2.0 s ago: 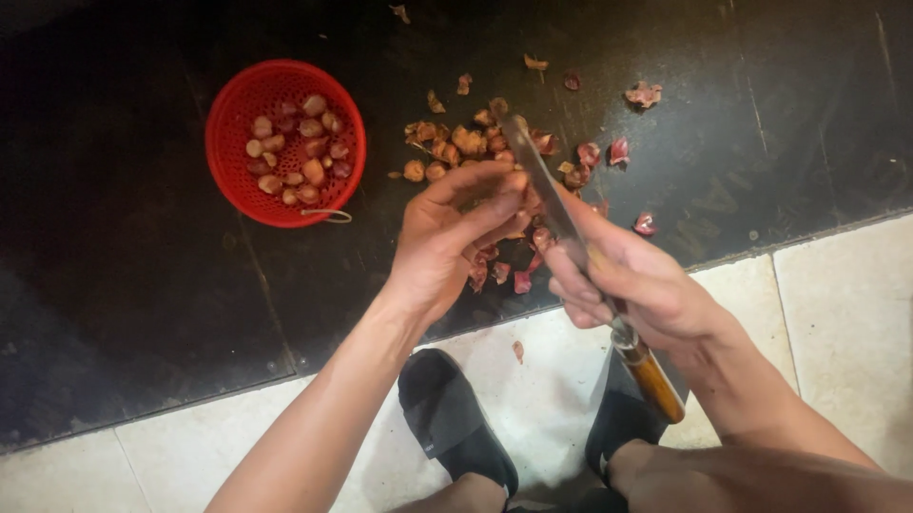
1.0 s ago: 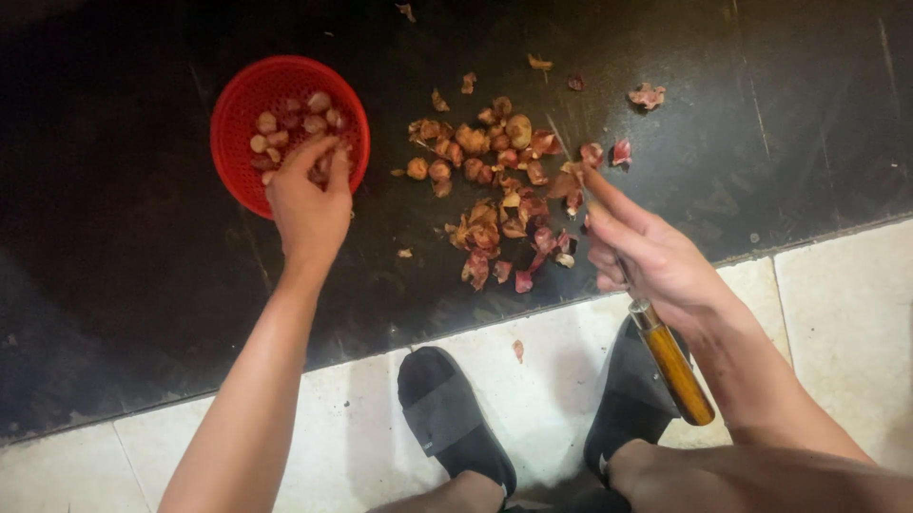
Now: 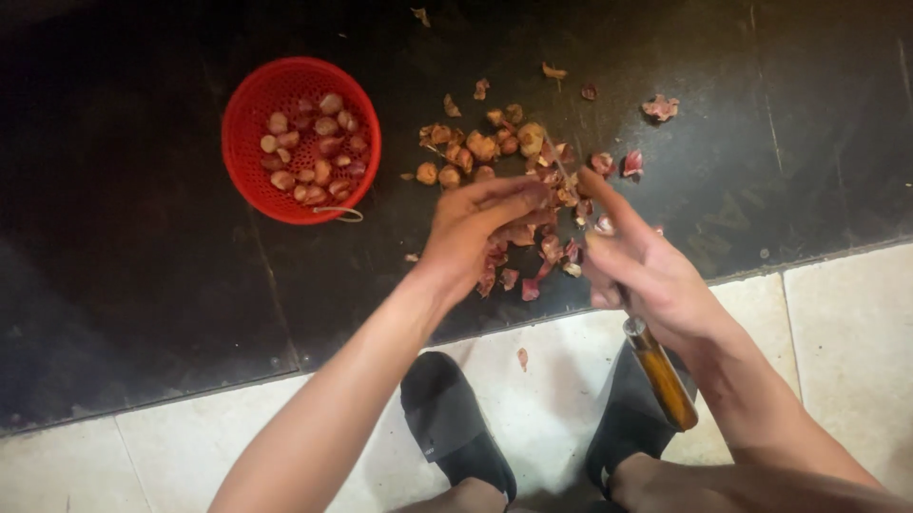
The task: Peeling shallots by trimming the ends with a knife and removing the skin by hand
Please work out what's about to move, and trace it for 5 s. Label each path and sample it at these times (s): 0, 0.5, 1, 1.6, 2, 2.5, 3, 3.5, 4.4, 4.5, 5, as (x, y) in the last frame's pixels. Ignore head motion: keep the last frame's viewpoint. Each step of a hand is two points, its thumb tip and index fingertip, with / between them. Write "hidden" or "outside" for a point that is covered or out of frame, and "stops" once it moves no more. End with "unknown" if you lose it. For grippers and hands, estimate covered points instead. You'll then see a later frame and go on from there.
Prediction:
cleaver knife with wooden handle: (616, 285) (587, 271) (585, 266) (622, 274) (621, 271) (626, 279) (610, 278) (628, 271) (639, 257) (640, 258) (619, 272)
purplish shallot: (539, 195) (529, 213) (524, 223) (553, 200) (543, 191) (545, 196) (546, 210) (555, 205) (548, 222) (545, 230) (533, 215)
left hand: (536, 197)/(539, 179) (528, 211)/(528, 179) (530, 213)/(539, 200) (541, 210)/(538, 155) (548, 222)/(541, 168) (546, 223)/(544, 180) (544, 232)/(547, 195) (551, 231)/(558, 188) (540, 233)/(536, 138) (536, 238)/(539, 146) (546, 242)/(551, 196)
right hand: (590, 246)/(584, 177) (562, 269)/(563, 174) (570, 281)/(564, 194) (629, 278)/(559, 212) (625, 267)/(562, 217) (613, 273)/(582, 157) (622, 284)/(551, 193) (644, 269)/(565, 254) (643, 234)/(603, 212) (642, 231)/(605, 212) (615, 250)/(561, 215)

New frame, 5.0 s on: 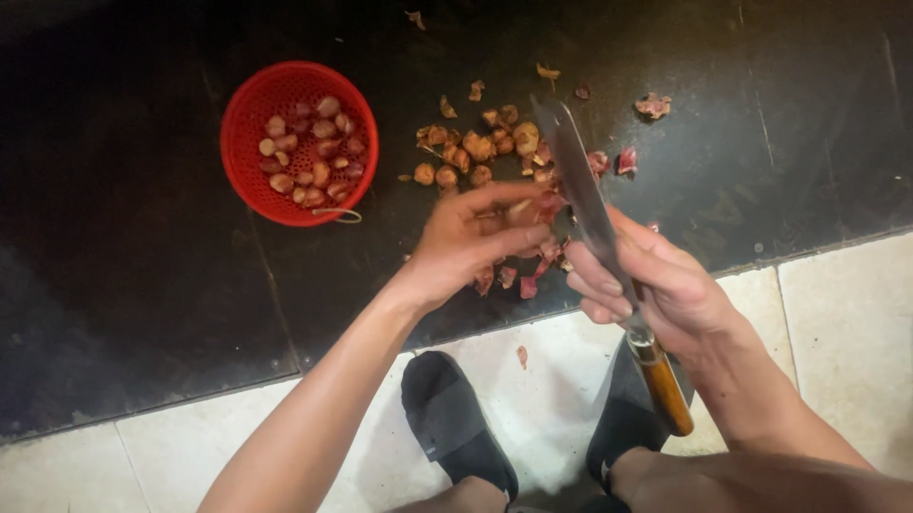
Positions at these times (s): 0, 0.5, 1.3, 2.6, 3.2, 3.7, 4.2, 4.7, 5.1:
cleaver knife with wooden handle: (613, 268) (623, 281) (588, 279) (571, 261) (552, 267) (555, 266) (563, 267) (562, 264) (597, 263)
purplish shallot: (528, 214) (322, 166) stops
reddish shallot: (481, 175) (481, 175) (506, 184) (502, 216) (486, 212) (490, 218) (496, 212) (492, 216) (531, 195)
left hand: (541, 240)/(546, 196) (335, 151)/(335, 134) (502, 206)/(498, 172) (490, 231)/(489, 206) (493, 219)/(482, 191) (500, 221)/(489, 201) (497, 212)/(496, 195) (498, 212)/(498, 204) (535, 218)/(528, 189)
right hand: (609, 246)/(556, 213) (601, 236)/(568, 183) (569, 235)/(540, 192) (554, 214)/(521, 218) (521, 259)/(510, 191) (527, 274)/(515, 197) (542, 270)/(527, 192) (547, 273)/(535, 195) (587, 247)/(539, 175)

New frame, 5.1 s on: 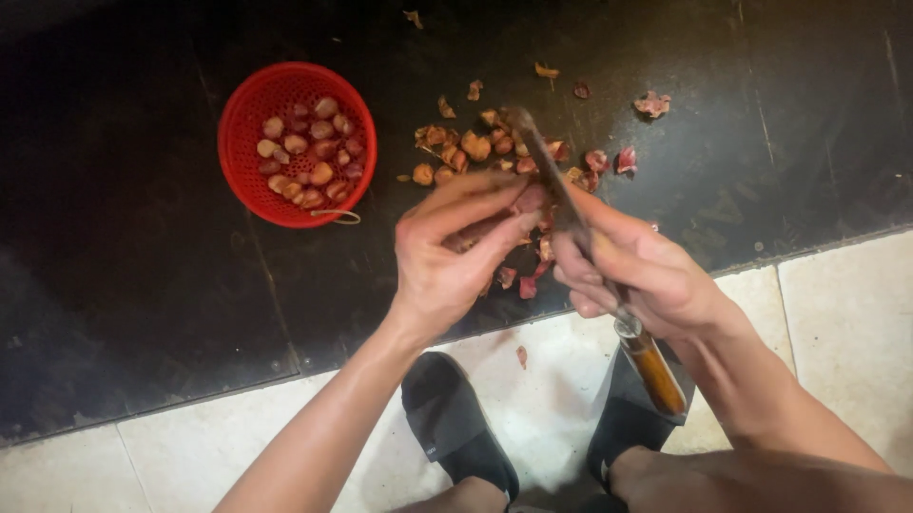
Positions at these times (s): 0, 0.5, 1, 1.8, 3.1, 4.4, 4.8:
cleaver knife with wooden handle: (596, 265) (588, 264) (602, 272) (619, 272) (565, 266) (601, 263) (602, 265)
reddish shallot: (529, 200) (523, 201) (493, 221) (290, 156) stops
purplish shallot: hidden hidden hidden (514, 163) (510, 215) (526, 191) (516, 187)
left hand: (534, 220)/(527, 191) (516, 205)/(523, 161) (488, 202)/(506, 193) (512, 177)/(523, 177) (505, 207)/(510, 178) (504, 197)/(512, 149) (512, 203)/(519, 167)
right hand: (587, 250)/(538, 177) (584, 257)/(530, 181) (583, 235)/(552, 168) (596, 214)/(584, 163) (542, 262)/(534, 170) (604, 253)/(543, 210) (596, 246)/(539, 172)

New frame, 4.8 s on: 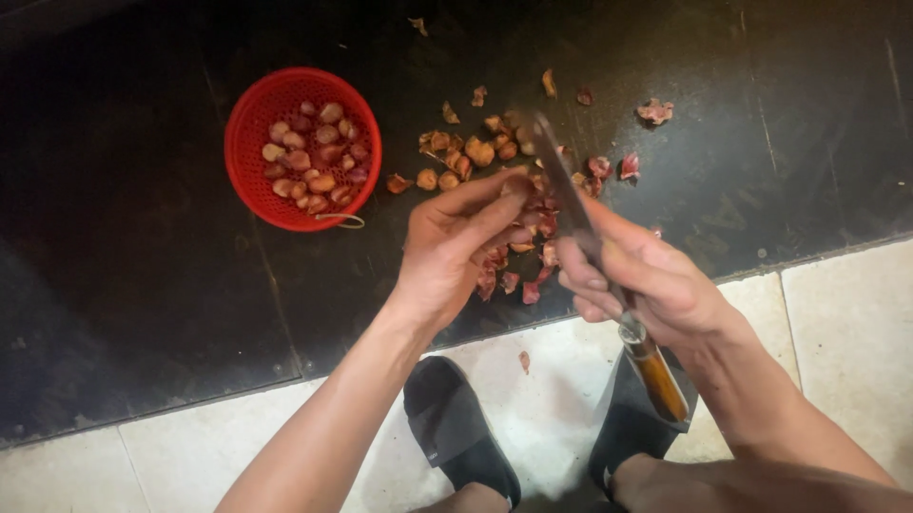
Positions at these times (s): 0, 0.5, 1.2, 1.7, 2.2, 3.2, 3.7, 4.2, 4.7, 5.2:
cleaver knife with wooden handle: (605, 271) (589, 276) (597, 274) (597, 281) (608, 276) (611, 264) (610, 267) (602, 288) (599, 287) (586, 288)
purplish shallot: (519, 192) (523, 208) (524, 204) (525, 227) (537, 223) (524, 209) (486, 206) hidden hidden hidden
orange-brown shallot: (448, 181) (448, 181) (448, 181) (448, 181) (448, 181) (448, 181) (448, 181) (448, 181) (466, 189) (510, 219)
left hand: (515, 208)/(522, 172) (524, 225)/(523, 196) (523, 225)/(521, 193) (523, 241)/(528, 207) (535, 236)/(535, 201) (520, 230)/(525, 179) (498, 201)/(492, 175) (399, 179)/(396, 170) (475, 206)/(469, 175) (499, 220)/(510, 183)
right hand: (599, 251)/(542, 178) (588, 279)/(531, 183) (600, 270)/(541, 182) (624, 282)/(532, 245) (632, 272)/(541, 232) (623, 248)/(556, 231) (611, 228)/(557, 208) (573, 235)/(560, 190) (563, 237)/(555, 189) (562, 255)/(521, 200)

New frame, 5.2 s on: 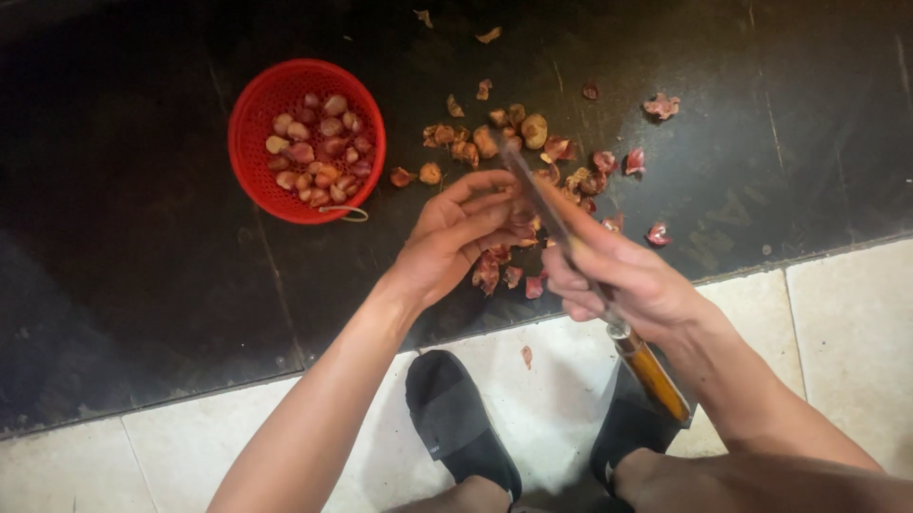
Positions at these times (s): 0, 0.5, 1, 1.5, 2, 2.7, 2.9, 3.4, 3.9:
cleaver knife with wooden handle: (592, 282) (581, 272) (574, 264) (571, 263) (610, 268) (621, 260) (605, 270) (623, 267) (617, 279)
orange-brown shallot: (516, 211) (514, 206) (524, 201) (536, 196) (551, 188) (536, 181) (547, 195) hidden hidden
left hand: (505, 213)/(516, 176) (504, 206)/(517, 180) (513, 217)/(518, 194) (507, 222)/(511, 209) (521, 214)/(529, 166) (528, 217)/(520, 168) (539, 231)/(533, 179) (469, 178)/(474, 142) (433, 185)/(438, 177)
right hand: (568, 248)/(527, 193) (557, 267)/(547, 173) (552, 276)/(544, 185) (556, 286)/(549, 197) (609, 255)/(548, 179) (618, 252)/(562, 178) (608, 276)/(539, 181) (604, 234)/(565, 174) (590, 224)/(568, 193)

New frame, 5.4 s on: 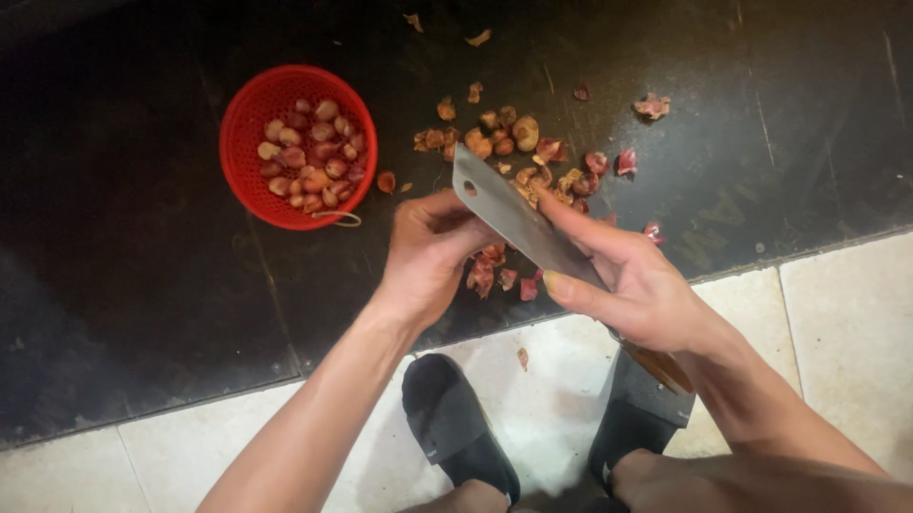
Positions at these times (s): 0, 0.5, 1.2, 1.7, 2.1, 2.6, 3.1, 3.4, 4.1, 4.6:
cleaver knife with wooden handle: (565, 265) (603, 268) (630, 250) (600, 273) (596, 273) (619, 257) (606, 282) (605, 281) (580, 286) (578, 281)
orange-brown shallot: (494, 225) (527, 199) (498, 188) (519, 199) (518, 191) (431, 175) hidden hidden hidden hidden
brown shallot: hidden hidden (456, 155) (456, 155) (456, 155) (456, 155) (456, 155) (457, 167) (455, 208) (456, 204)
left hand: (506, 224)/(506, 206) (506, 206)/(508, 149) (492, 206)/(496, 164) (515, 224)/(520, 183) (520, 219)/(518, 178) (439, 171)/(436, 154) (442, 171)/(450, 151) (459, 180)/(461, 157) (442, 204)/(449, 200) (430, 175)/(437, 205)
right hand: (555, 284)/(547, 199) (605, 258)/(539, 205) (621, 224)/(565, 174) (590, 254)/(532, 195) (597, 260)/(537, 187) (609, 232)/(564, 172) (581, 230)/(557, 191) (578, 233)/(556, 193) (555, 239)/(525, 203) (551, 237)/(523, 214)

